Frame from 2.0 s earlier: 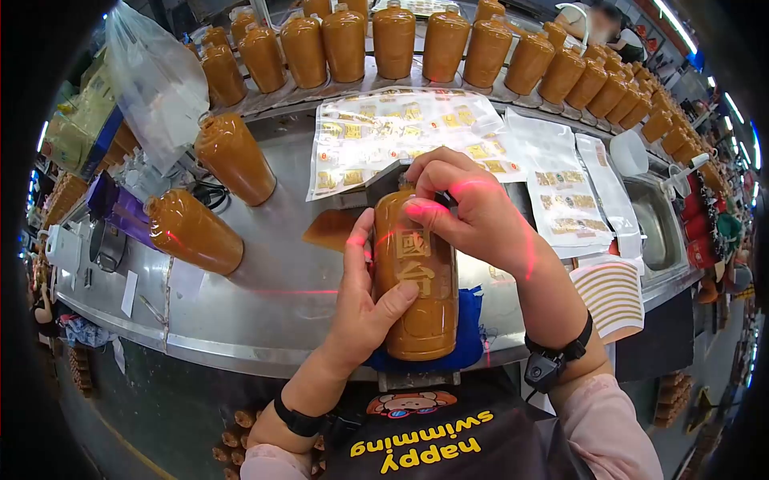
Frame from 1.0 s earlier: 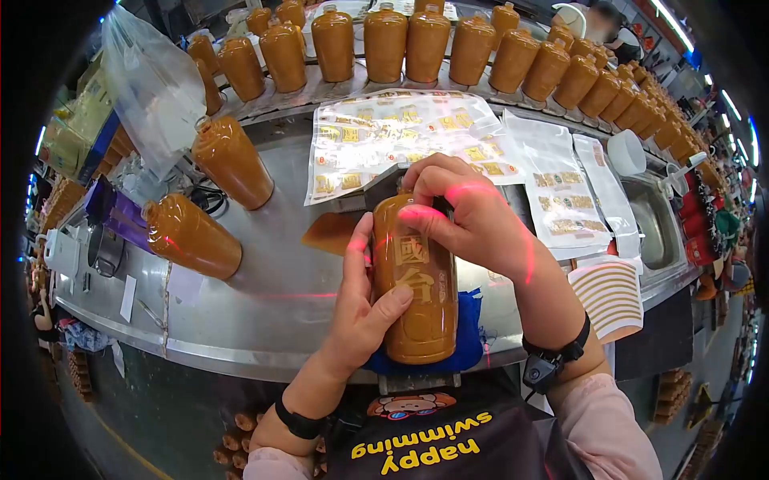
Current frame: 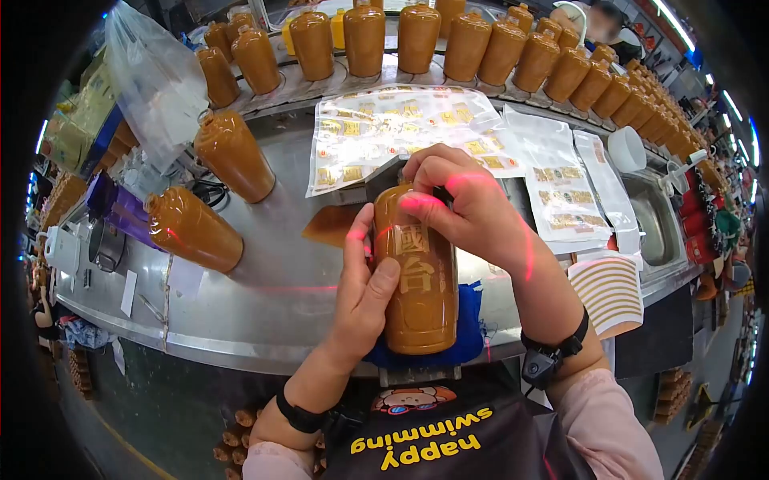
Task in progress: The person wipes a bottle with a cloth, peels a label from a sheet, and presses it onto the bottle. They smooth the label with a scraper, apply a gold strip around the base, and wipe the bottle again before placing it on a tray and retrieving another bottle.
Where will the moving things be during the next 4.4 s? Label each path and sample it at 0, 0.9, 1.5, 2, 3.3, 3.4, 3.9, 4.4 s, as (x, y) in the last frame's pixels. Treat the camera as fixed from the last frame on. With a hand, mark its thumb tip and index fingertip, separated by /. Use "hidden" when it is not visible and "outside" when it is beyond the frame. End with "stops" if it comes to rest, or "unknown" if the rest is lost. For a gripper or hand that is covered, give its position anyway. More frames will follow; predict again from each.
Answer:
gold character decal label: (415, 253) (576, 144) (571, 162) (491, 275) (430, 252) (431, 251) (428, 246) (426, 246)
dark green scraper: (442, 196) hidden hidden (560, 212) (454, 193) (457, 204) (471, 259) (470, 260)
left hand: (399, 263)/(375, 209) (404, 295)/(370, 217) (416, 291)/(369, 216) (382, 272)/(371, 223) (430, 271)/(377, 209) (429, 271)/(378, 209) (426, 270)/(378, 209) (421, 270)/(377, 209)
right hand: (408, 206)/(426, 199) (591, 116)/(588, 123) (571, 140)/(576, 140) (510, 217)/(525, 214) (426, 201)/(440, 195) (435, 188)/(436, 182) (454, 273)/(450, 206) (449, 275)/(451, 204)

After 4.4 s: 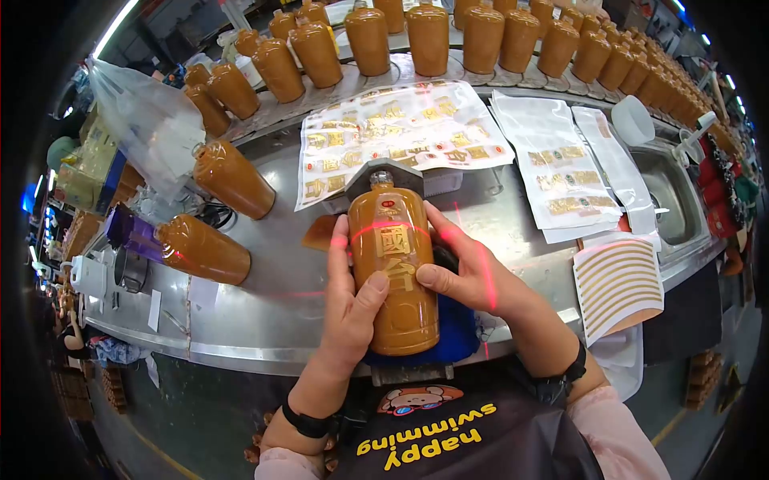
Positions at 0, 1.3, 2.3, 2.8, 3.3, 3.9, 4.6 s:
dark green scraper: (443, 258) (443, 257) (442, 258) (442, 259) (442, 254) (464, 220) (439, 217)
left hand: (383, 273)/(349, 216) (377, 271)/(344, 217) (382, 207)/(373, 189) (382, 197)/(371, 189) (352, 212)/(354, 189) (367, 213)/(361, 192) (384, 203)/(373, 188)
right hand: (415, 275)/(425, 202) (418, 272)/(425, 203) (411, 280)/(428, 204) (411, 279)/(428, 204) (415, 271)/(428, 203) (459, 197)/(450, 178) (430, 197)/(419, 178)

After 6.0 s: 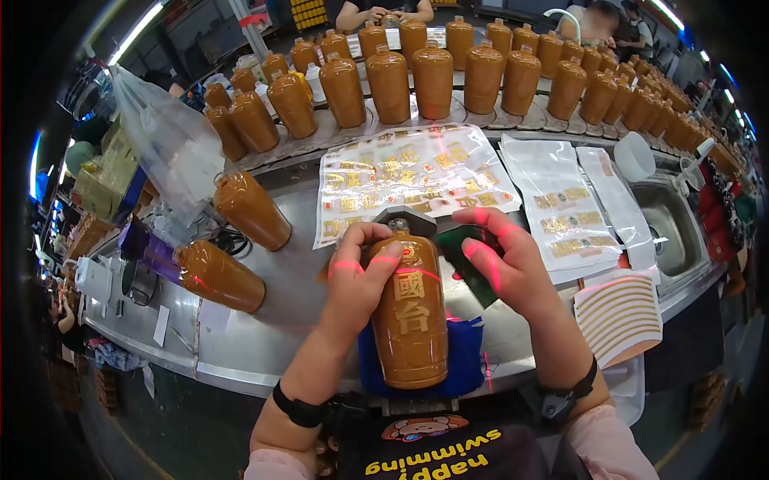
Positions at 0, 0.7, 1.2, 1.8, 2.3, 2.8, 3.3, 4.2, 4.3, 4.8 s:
dark green scraper: (470, 262) (455, 269) (454, 271) (452, 274) (449, 278) (456, 260) (453, 253) (482, 265) (464, 258) (437, 236)
small white cloth: hidden hidden hidden hidden hidden (378, 236) (374, 230) (390, 265) (389, 269) (362, 282)
left hand: (396, 248)/(387, 235) (407, 250)/(392, 234) (404, 248)/(389, 232) (397, 279)/(376, 235) (400, 280)/(377, 236) (395, 264)/(378, 232) (387, 245)/(377, 221) (409, 292)/(422, 265) (406, 296)/(417, 267) (383, 300)/(383, 268)
right hand: (465, 247)/(454, 220) (449, 248)/(434, 232) (451, 250)/(439, 232) (457, 298)/(414, 273) (454, 304)/(417, 279) (450, 286)/(420, 256) (459, 284)/(432, 246) (476, 255)/(477, 233) (459, 250)/(458, 229) (434, 246)/(434, 223)

